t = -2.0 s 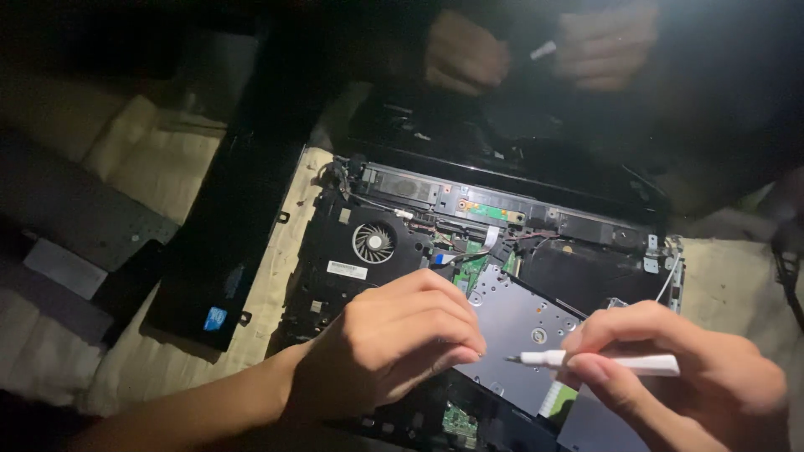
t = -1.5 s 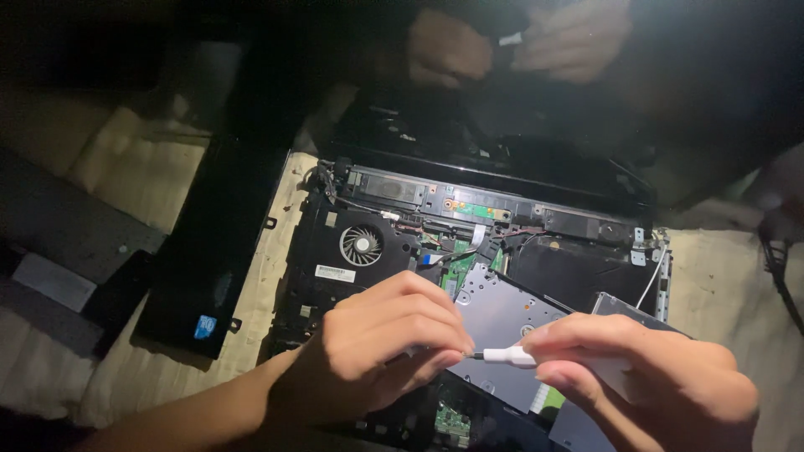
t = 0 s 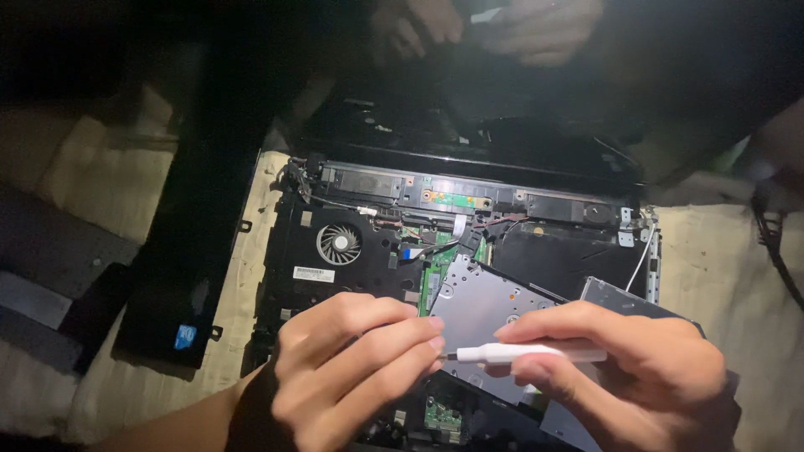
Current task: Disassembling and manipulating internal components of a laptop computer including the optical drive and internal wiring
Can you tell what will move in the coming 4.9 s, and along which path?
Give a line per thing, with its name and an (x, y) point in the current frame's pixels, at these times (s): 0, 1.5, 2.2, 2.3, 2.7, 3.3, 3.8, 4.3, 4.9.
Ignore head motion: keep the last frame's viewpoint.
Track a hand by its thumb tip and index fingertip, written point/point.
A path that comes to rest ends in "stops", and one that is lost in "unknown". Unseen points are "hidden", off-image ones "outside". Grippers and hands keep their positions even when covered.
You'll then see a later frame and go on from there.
small white screwdriver: (525, 354) hidden (575, 309) (572, 309) (583, 312) hidden hidden hidden hidden
silver optical drive with extended tray: (534, 339) (551, 361) (555, 364) (549, 364) (556, 378) (714, 379) (697, 380) (681, 377) (669, 318)
left hand: (445, 355)/(437, 340) (475, 417)/(478, 364) (474, 418)/(478, 365) (477, 400)/(476, 361) (581, 330)/(559, 306) (581, 334)/(574, 300) (572, 320)/(563, 305) (567, 323)/(551, 315) (555, 315)/(550, 305)
right hand: (514, 362)/(504, 342) (556, 306)/(591, 323) (515, 324)/(633, 344) (501, 323)/(638, 352) (523, 343)/(622, 346) (574, 295)/(605, 364) (644, 320)/(609, 347) (640, 335)/(605, 362) (633, 343)/(622, 373)

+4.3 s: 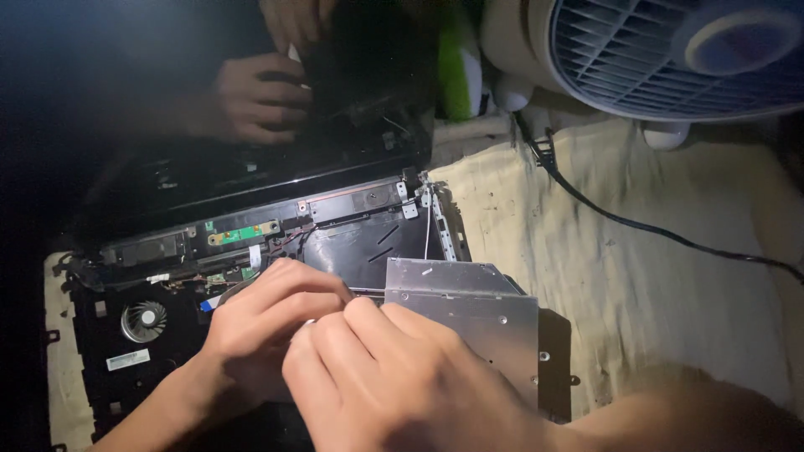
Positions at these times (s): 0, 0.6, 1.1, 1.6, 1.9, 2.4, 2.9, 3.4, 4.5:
small white screwdriver: hidden hidden (343, 299) (315, 313) (322, 306) (311, 320) (315, 319) (344, 304) (319, 307)
silver optical drive with extended tray: (465, 329) (444, 278) (349, 376) (344, 360) (322, 368) (337, 365) (340, 365) (349, 363) (353, 359)
left hand: (325, 328)/(343, 316) (325, 321)/(341, 307) (319, 320)/(345, 300) (331, 308)/(346, 296) (303, 317)/(335, 301) (326, 311)/(345, 303) (325, 315)/(350, 303) (337, 311)/(352, 293) (347, 355)/(350, 296)
right hand: (319, 335)/(335, 361) (315, 345)/(347, 366) (317, 301)/(387, 323) (314, 328)/(331, 310) (290, 302)/(378, 328) (283, 338)/(363, 342) (318, 333)/(353, 307) (339, 287)/(395, 338) (320, 284)/(361, 343)

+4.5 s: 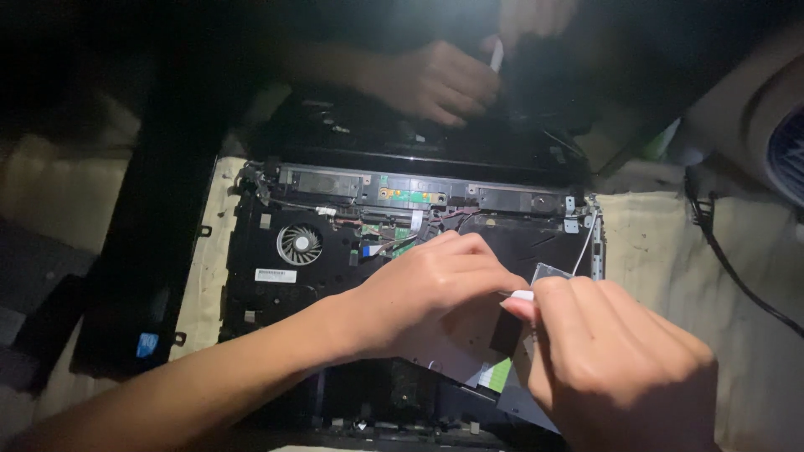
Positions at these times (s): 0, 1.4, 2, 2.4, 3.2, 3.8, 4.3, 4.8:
small white screwdriver: (524, 296) (612, 183) (623, 188) (612, 187) (603, 205) (606, 218) (562, 272) (570, 263)
silver optical drive with extended tray: (507, 353) (530, 353) stops
left hand: (492, 346)/(526, 294) (525, 321)/(529, 309) (527, 320)/(525, 312) (527, 321)/(525, 312) (526, 323)/(527, 312) (527, 325)/(524, 314) (520, 295)/(510, 268) (509, 281)/(506, 278)
right hand: (539, 276)/(559, 343) (623, 182)/(624, 191) (635, 186)/(629, 187) (628, 188)/(616, 188) (623, 221)/(615, 211) (631, 224)/(616, 222) (616, 275)/(597, 286) (607, 272)/(590, 279)

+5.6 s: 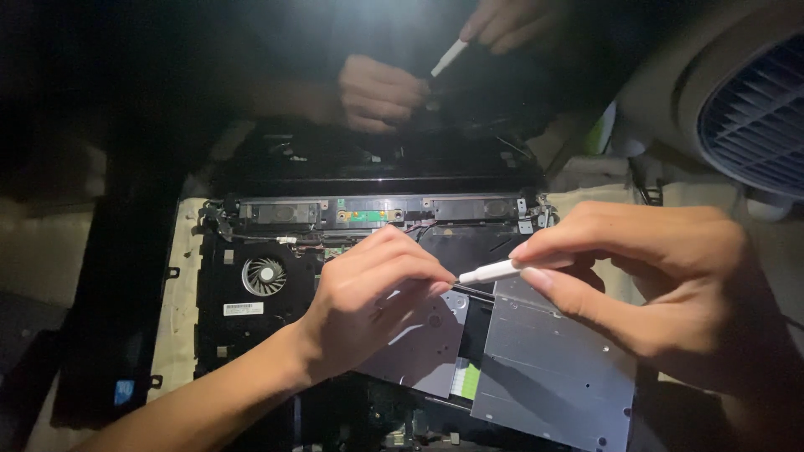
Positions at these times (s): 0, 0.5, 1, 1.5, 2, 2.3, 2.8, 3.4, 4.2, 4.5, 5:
small white screwdriver: (505, 269) (488, 242) (484, 230) (403, 261) (381, 249) (379, 248) (385, 246) hidden hidden hidden hidden
silver optical drive with extended tray: (486, 350) (486, 350) (486, 350) (486, 350) (481, 347) (481, 347) (481, 347) (473, 347) (460, 349) stops
left hand: (443, 286)/(446, 283) (411, 253)/(411, 249) (445, 281)/(408, 222) (379, 277)/(365, 263) (383, 276)/(350, 261) (384, 277)/(348, 259) (384, 275)/(349, 259) (387, 282)/(392, 243) (364, 268)/(378, 253) (360, 262)/(379, 253) (367, 266)/(373, 255)
right hand: (523, 281)/(520, 269) (512, 253)/(502, 234) (503, 232)/(500, 221) (410, 259)/(407, 281) (378, 261)/(381, 265) (374, 261)/(379, 263) (375, 268)/(379, 260) (353, 234)/(437, 269) (354, 249)/(424, 279) (420, 242)/(380, 273) (349, 263)/(404, 265)

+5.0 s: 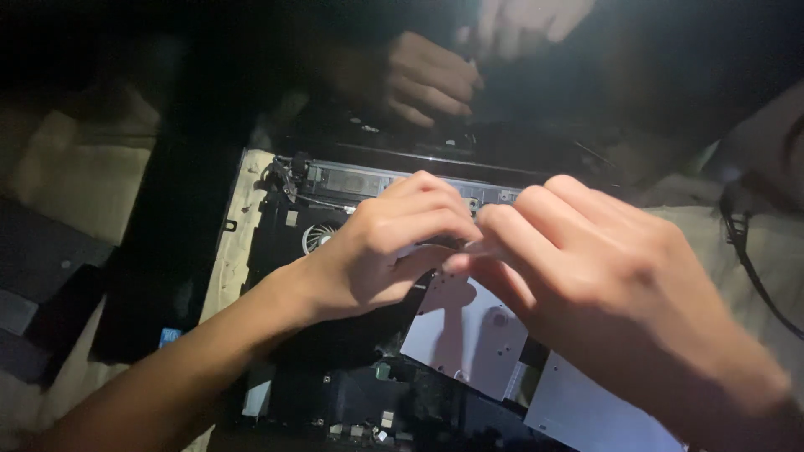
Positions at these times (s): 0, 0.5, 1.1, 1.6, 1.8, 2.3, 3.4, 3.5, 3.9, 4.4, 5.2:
silver optical drive with extended tray: (540, 359) (533, 365) (531, 364) (532, 359) (529, 365) (535, 358) (502, 377) (504, 379) (534, 358) (528, 363) (474, 368)
left hand: (469, 257)/(471, 245) (470, 263)/(466, 247) (470, 278)/(473, 250) (463, 266)/(464, 254) (464, 268)/(476, 252) (458, 259)/(467, 253) (459, 269)/(466, 261) (458, 267)/(462, 252) (463, 266)/(469, 256) (455, 255)/(453, 263) (460, 273)/(470, 261)
right hand: (456, 251)/(515, 262) (465, 227)/(524, 278) (488, 217)/(527, 273) (515, 242)/(495, 272) (460, 228)/(517, 273) (515, 238)/(507, 273) (456, 231)/(510, 286) (449, 239)/(504, 291) (529, 226)/(518, 278) (529, 231)/(507, 278) (488, 230)/(507, 301)

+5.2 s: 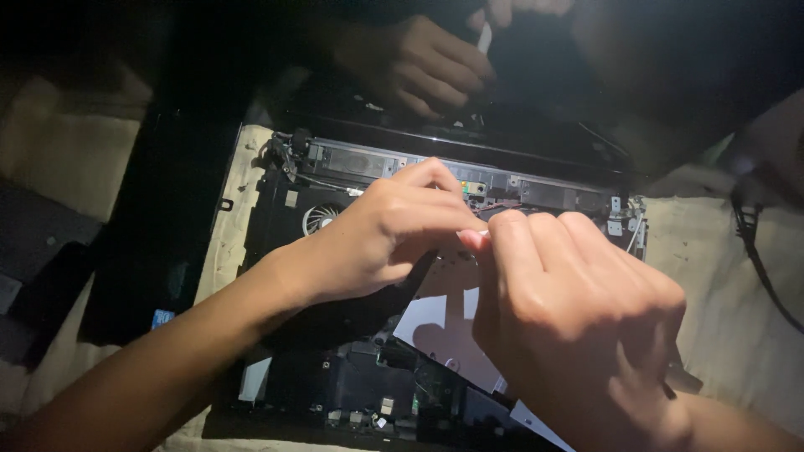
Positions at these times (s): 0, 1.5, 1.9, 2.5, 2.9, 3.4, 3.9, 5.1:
small white screwdriver: (484, 234) hidden (682, 207) (600, 178) (552, 171) (512, 215) (539, 187) hidden
silver optical drive with extended tray: (484, 358) (554, 357) stops
left hand: (473, 260)/(482, 248) (445, 199)/(471, 199) (437, 202)/(470, 201) (440, 207)/(465, 222) (440, 207)/(462, 217) (435, 182)/(452, 194) (427, 201)/(444, 213) (428, 207)/(452, 211)

